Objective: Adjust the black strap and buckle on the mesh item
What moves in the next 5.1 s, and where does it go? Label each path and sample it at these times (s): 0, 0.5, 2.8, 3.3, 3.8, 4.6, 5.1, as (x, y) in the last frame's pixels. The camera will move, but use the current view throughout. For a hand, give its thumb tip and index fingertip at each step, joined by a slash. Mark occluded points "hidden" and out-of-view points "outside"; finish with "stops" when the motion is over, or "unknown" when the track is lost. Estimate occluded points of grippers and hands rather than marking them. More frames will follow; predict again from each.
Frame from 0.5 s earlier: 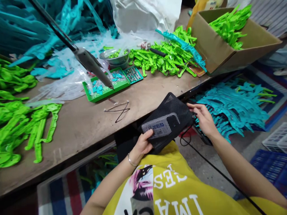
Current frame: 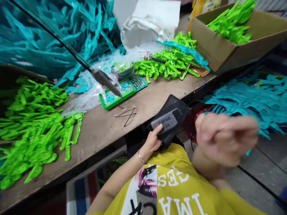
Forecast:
black mesh pouch with strap and buckle: (170, 121) (167, 131) (112, 199) (113, 185) (174, 142) (135, 155) (166, 145)
right hand: (172, 140)/(172, 140) (172, 88)/(173, 90) (195, 169)/(212, 182) (190, 151)/(196, 155) (168, 140)/(171, 148) (163, 139)/(172, 144) (171, 127)/(179, 135)

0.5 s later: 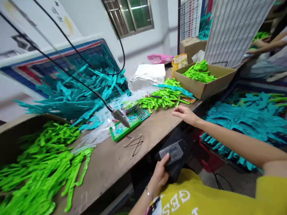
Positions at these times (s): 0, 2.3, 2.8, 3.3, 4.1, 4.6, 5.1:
black mesh pouch with strap and buckle: (174, 153) outside outside (189, 169) (149, 196) (184, 174) (174, 170)
right hand: (170, 114)/(172, 115) (212, 194)/outside (202, 173)/(211, 179) (178, 165)/(182, 175) (173, 164)/(183, 170) (177, 149)/(188, 158) (164, 159)/(179, 172)

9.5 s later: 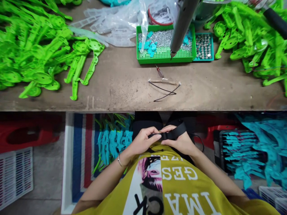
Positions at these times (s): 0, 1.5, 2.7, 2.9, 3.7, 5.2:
black mesh pouch with strap and buckle: (174, 134) (174, 138) (173, 137) (172, 137) (173, 141) (173, 141)
left hand: (161, 136)/(158, 139) (155, 131)/(150, 135) (162, 135)/(162, 130) (165, 131)/(164, 128) (164, 135)/(164, 126) (164, 135)/(163, 128)
right hand: (161, 143)/(161, 133) (166, 132)/(167, 124) (182, 117)/(175, 121) (175, 122)/(176, 128) (166, 130)/(165, 129) (171, 127)/(172, 132)

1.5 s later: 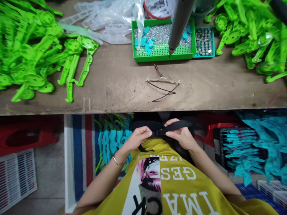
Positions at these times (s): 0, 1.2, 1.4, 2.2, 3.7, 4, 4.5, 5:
black mesh pouch with strap and buckle: (174, 139) (173, 138) (172, 137) (173, 142) (173, 141) (173, 141) (177, 142) (179, 148)
left hand: (154, 132)/(149, 136) (162, 136)/(161, 130) (165, 132)/(163, 129) (164, 136)/(164, 127) (163, 136)/(162, 129) (164, 135)/(162, 129) (161, 132)/(159, 128) (158, 128)/(156, 127)
right hand: (166, 133)/(166, 124) (182, 117)/(175, 121) (175, 123)/(176, 128) (166, 130)/(165, 129) (171, 128)/(173, 132) (172, 127)/(173, 132) (171, 126)/(174, 132) (161, 136)/(160, 133)

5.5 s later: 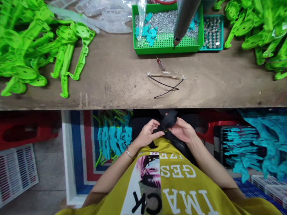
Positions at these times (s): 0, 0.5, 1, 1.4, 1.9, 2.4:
black mesh pouch with strap and buckle: (178, 143) (184, 143) (182, 143) (181, 142) (181, 141) (183, 145)
left hand: (164, 133)/(159, 127) (167, 136)/(167, 129) (167, 135)/(165, 127) (168, 136)/(166, 129) (165, 136)/(161, 124) (167, 136)/(162, 127)
right hand: (175, 122)/(165, 120) (180, 127)/(178, 103) (180, 105)/(166, 99) (197, 89)/(170, 93) (167, 122)/(165, 119) (164, 131)/(166, 129)

